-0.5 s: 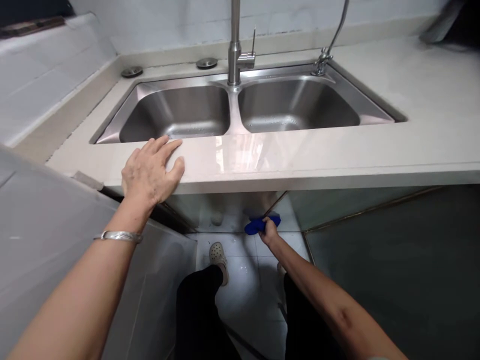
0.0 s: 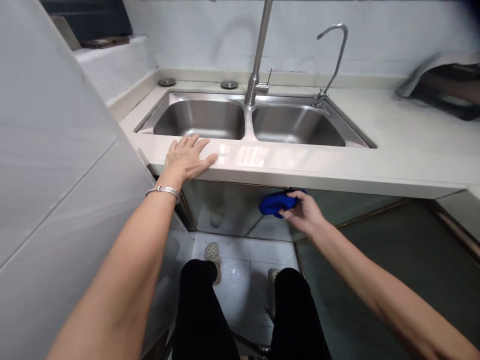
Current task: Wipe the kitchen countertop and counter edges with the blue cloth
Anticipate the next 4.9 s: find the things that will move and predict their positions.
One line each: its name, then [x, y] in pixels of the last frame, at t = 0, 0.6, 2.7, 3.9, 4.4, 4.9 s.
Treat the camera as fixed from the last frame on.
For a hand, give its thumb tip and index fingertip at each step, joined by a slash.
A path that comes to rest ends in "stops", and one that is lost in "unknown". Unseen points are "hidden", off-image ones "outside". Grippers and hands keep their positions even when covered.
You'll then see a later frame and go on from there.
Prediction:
blue cloth: [277, 204] [275, 197] [227, 257] hidden [210, 220] [198, 212]
left hand: [217, 155]/[209, 142] [216, 156]/[215, 142] [214, 252]/[221, 245] unknown
right hand: [286, 196]/[290, 194] [272, 192]/[279, 189] [237, 251]/[223, 238] [269, 185]/[253, 196] [265, 184]/[247, 193] [267, 183]/[243, 174]

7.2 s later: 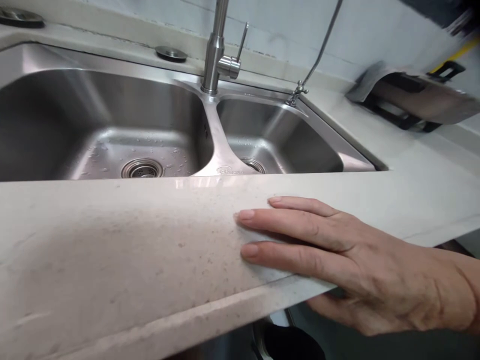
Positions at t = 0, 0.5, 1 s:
right hand: [311, 276]/[248, 251] [306, 283]/[257, 256] [298, 279]/[265, 252]

